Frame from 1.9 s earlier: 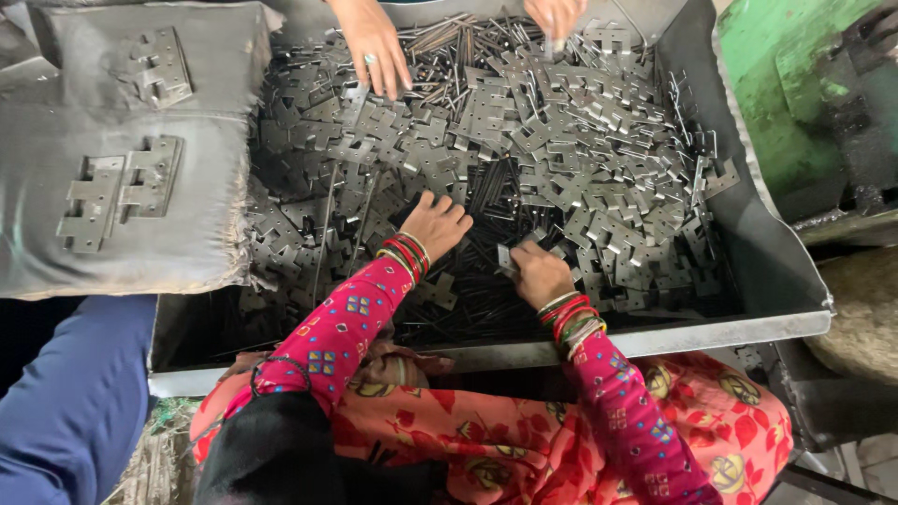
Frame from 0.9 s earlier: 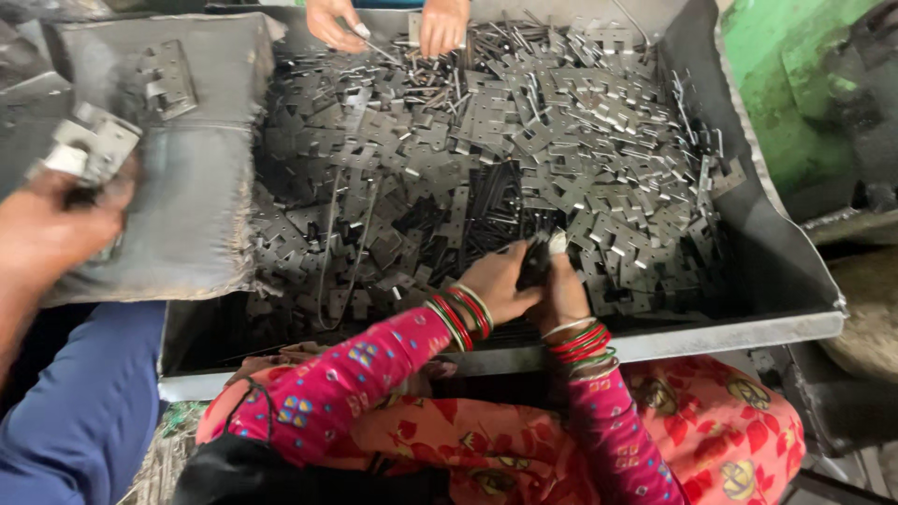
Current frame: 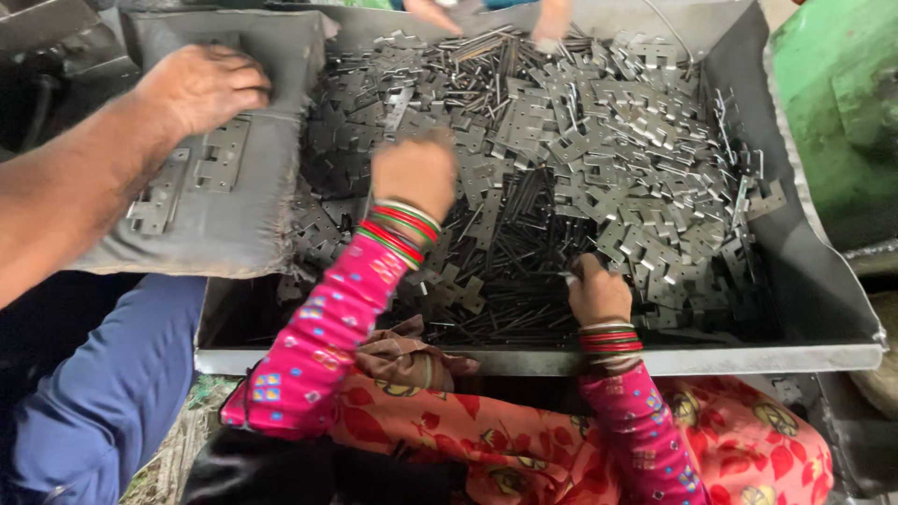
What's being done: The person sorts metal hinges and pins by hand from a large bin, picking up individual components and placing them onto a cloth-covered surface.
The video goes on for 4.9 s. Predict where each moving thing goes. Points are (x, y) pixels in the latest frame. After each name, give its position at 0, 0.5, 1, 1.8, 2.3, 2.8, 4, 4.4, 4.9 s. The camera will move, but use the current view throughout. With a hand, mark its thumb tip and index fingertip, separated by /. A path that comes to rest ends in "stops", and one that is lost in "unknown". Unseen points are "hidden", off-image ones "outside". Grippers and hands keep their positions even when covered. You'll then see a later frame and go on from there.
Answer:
steel hinge leaf: (575, 269) (612, 277) (524, 257) (530, 264) (476, 197) (480, 209) (232, 166) stops
steel hinge leaf: hidden hidden hidden hidden hidden (650, 248) (528, 285) (581, 258) (546, 262)
left hand: (433, 165)/(428, 161) (458, 236)/(452, 230) (495, 227)/(494, 220) (516, 260)/(511, 219) (465, 194)/(465, 167) (468, 206)/(474, 174) (487, 227)/(482, 219) (498, 239)/(484, 208) (501, 229)/(486, 219)
right hand: (574, 279)/(581, 265) (628, 261)/(601, 256) (528, 273)/(535, 262) (549, 246)/(523, 242) (566, 220)/(564, 195) (667, 226)/(652, 225) (535, 292)/(538, 279) (558, 260)/(574, 252) (544, 270)/(560, 267)

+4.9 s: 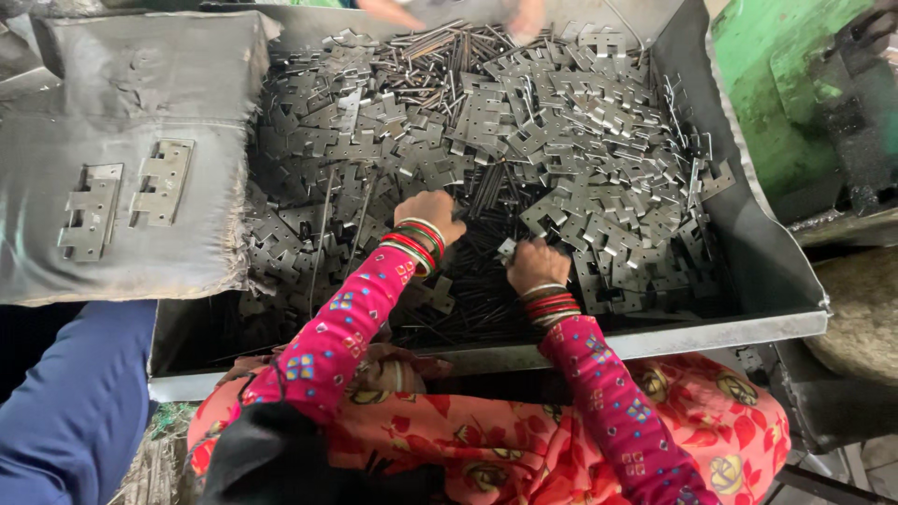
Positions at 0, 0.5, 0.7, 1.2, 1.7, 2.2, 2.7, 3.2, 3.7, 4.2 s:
steel hinge leaf: (509, 252) (481, 165) (497, 177) (471, 175) (339, 119) (353, 141) hidden hidden hidden hidden
steel hinge leaf: hidden (611, 246) (574, 278) (537, 235) (520, 221) (570, 218) (506, 253) (511, 245) (564, 248) (513, 252)
left hand: (460, 225)/(445, 215) (437, 115)/(480, 151) (490, 181)/(492, 167) (448, 195)/(444, 188) (319, 122)/(329, 107) (351, 154)/(346, 137) (148, 168)/(143, 165) (458, 276)/(458, 268) (487, 246)/(474, 228) (508, 261)/(498, 244)
right hand: (509, 261)/(524, 257) (592, 240)/(597, 240) (591, 250)/(580, 248) (535, 235)/(531, 226) (520, 229)/(530, 209) (599, 237)/(586, 215) (507, 260)/(524, 253) (509, 256)/(526, 249) (574, 223)/(563, 219) (526, 239)/(504, 249)

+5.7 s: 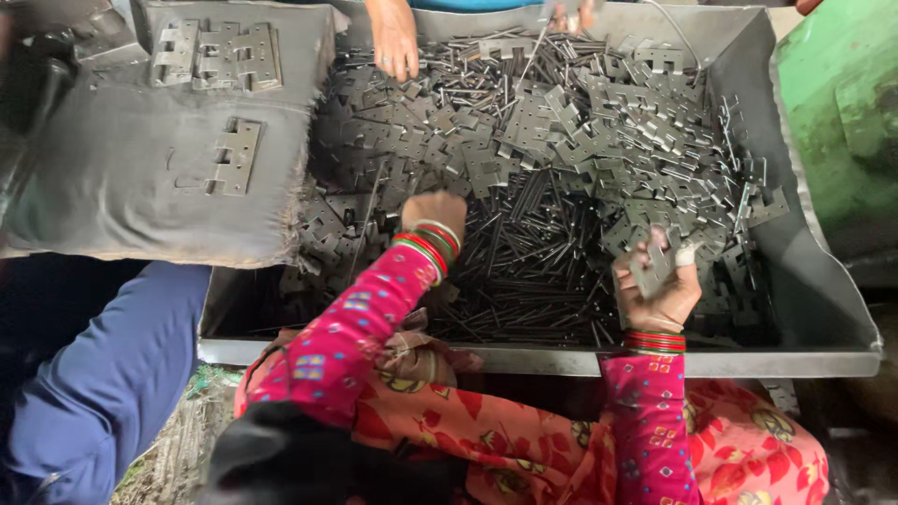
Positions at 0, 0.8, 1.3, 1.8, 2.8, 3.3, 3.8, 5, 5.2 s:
steel hinge leaf: (654, 264) (500, 280) (603, 265) (552, 250) hidden hidden hidden hidden hidden
steel hinge leaf: hidden (505, 185) (485, 153) (542, 238) (201, 146) (201, 146) (201, 146) hidden hidden
steel hinge leaf: hidden hidden hidden hidden (637, 235) (589, 264) (564, 203) (217, 109) (230, 158)
left hand: (454, 223)/(443, 220) (503, 163)/(499, 172) (486, 159)/(485, 139) (527, 256)/(524, 245) (503, 217)/(494, 213) (513, 244)/(514, 226) (538, 152)/(553, 190) (230, 132)/(223, 133) (184, 148)/(179, 145)
right hand: (681, 244)/(657, 234) (509, 290)/(506, 275) (617, 240)/(607, 231) (570, 262)/(567, 247) (675, 257)/(672, 244) (583, 264)/(581, 247) (567, 265)/(558, 247) (610, 287)/(632, 282) (607, 279)/(623, 279)

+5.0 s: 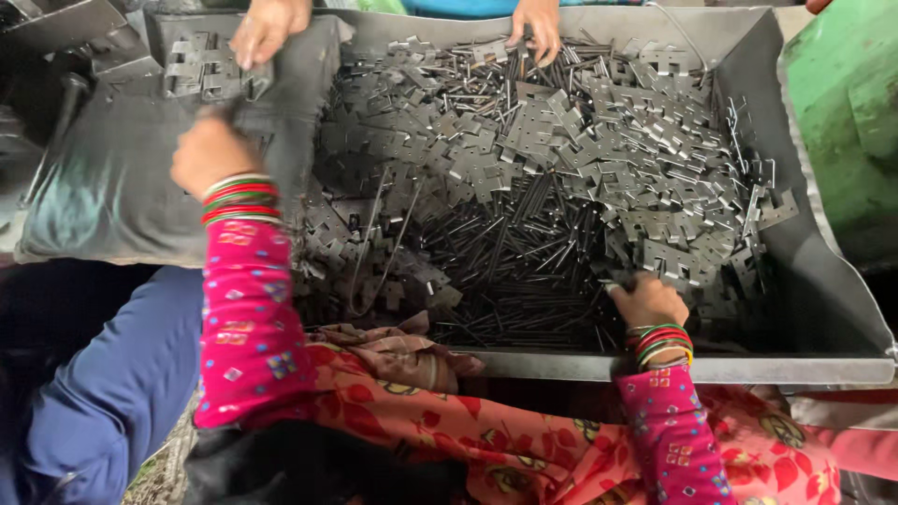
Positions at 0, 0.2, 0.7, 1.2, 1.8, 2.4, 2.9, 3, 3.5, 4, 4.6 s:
steel hinge leaf: (224, 115) (237, 162) (237, 169) (237, 169) (237, 169) hidden hidden hidden hidden hidden hidden
steel hinge leaf: (617, 278) (619, 265) (659, 241) (549, 287) (619, 271) (549, 265) (299, 116) (313, 118) (211, 102) (252, 166) (252, 166)
steel hinge leaf: hidden hidden hidden (487, 250) (496, 223) (544, 256) hidden hidden hidden hidden hidden
steel hinge leaf: hidden hidden hidden hidden hidden hidden hidden hidden (632, 282) (536, 303) (530, 313)
left hand: (236, 137)/(230, 138) (193, 153)/(188, 150) (476, 286)/(477, 276) (483, 249)/(483, 241) (508, 208)/(511, 203) (534, 284)/(531, 262) (289, 128)/(286, 137) (313, 145)/(299, 142) (265, 142)/(262, 142) (456, 198)/(440, 200) (508, 255)/(497, 217)
right hand: (613, 290)/(635, 285) (609, 282)/(626, 282) (670, 275)/(668, 251) (548, 298)/(551, 283) (597, 272)/(599, 259) (561, 272)/(545, 266) (607, 284)/(617, 276) (614, 276)/(619, 271) (671, 263)/(599, 261) (535, 327)/(543, 300) (548, 326)/(536, 305)

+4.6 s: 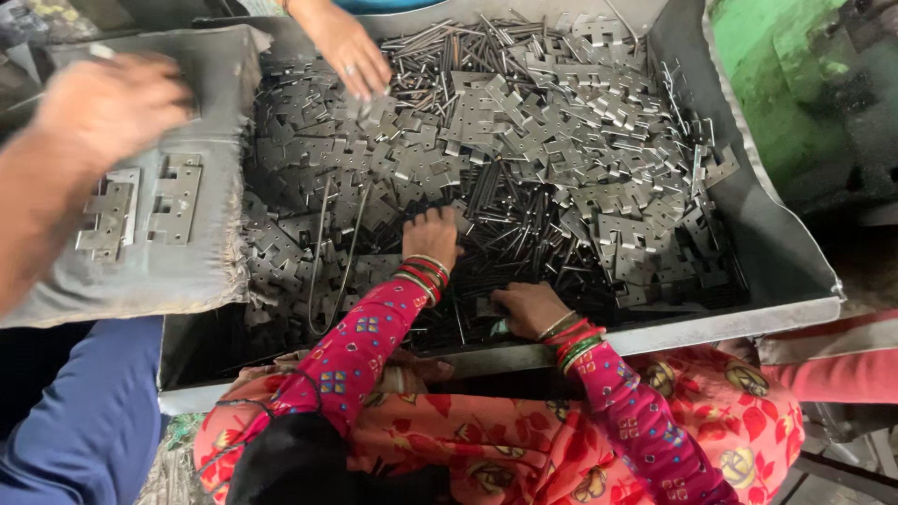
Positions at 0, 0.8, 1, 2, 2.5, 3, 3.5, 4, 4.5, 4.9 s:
steel hinge leaf: (491, 306) (534, 267) (524, 243) (262, 226) (109, 216) (81, 221) stops
steel hinge leaf: hidden hidden hidden hidden (575, 284) (627, 232) (470, 275) (495, 275) (494, 239) hidden
steel hinge leaf: hidden hidden hidden hidden hidden hidden hidden (416, 175) (486, 234) (87, 147)
left hand: (462, 251)/(445, 215) (532, 282)/(522, 256) (508, 257)/(507, 242) (334, 192)/(339, 158) (80, 215)/(64, 208) (401, 247)/(400, 240) (427, 234)/(414, 221) (403, 143)/(400, 143) (482, 255)/(475, 221) (109, 165)/(95, 161)
right hand: (512, 316)/(497, 297) (547, 258)/(524, 254) (537, 261)/(550, 240) (541, 289)/(547, 278) (590, 277)/(593, 269) (666, 265)/(664, 249) (459, 282)/(470, 272) (492, 263)/(476, 263) (519, 240)/(487, 241) (503, 302)/(523, 277)

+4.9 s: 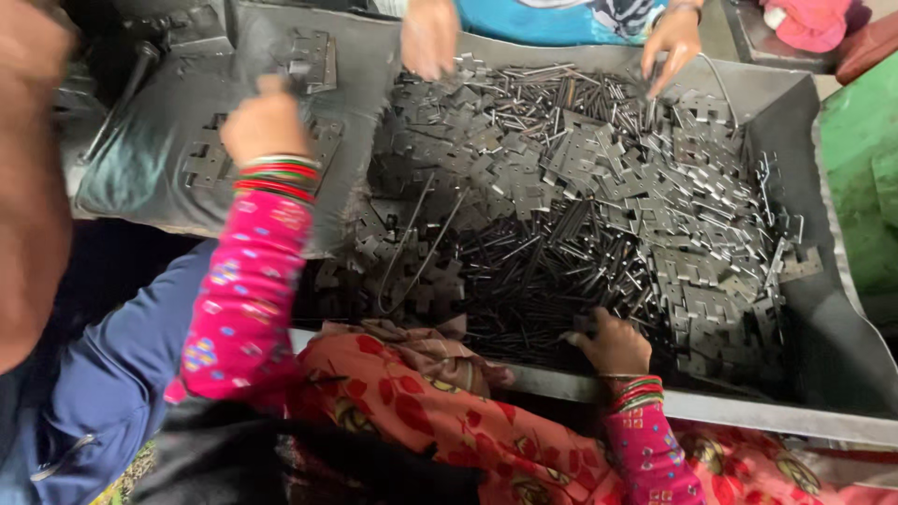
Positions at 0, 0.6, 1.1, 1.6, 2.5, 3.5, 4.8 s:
steel hinge leaf: hidden (644, 305) (640, 304) (483, 308) (601, 291) hidden hidden
steel hinge leaf: hidden hidden hidden hidden hidden (754, 272) (590, 312)
left hand: (283, 107)/(275, 101) (493, 212)/(489, 198) (468, 282)/(468, 276) (513, 231)/(510, 234) (522, 241)/(519, 230) (456, 269)/(455, 263) (548, 271)/(546, 255)
right hand: (570, 336)/(596, 318) (645, 310)/(647, 290) (628, 311)/(616, 299) (497, 324)/(495, 309) (597, 295)/(613, 274) (745, 317)/(747, 285) (604, 289)/(579, 282)

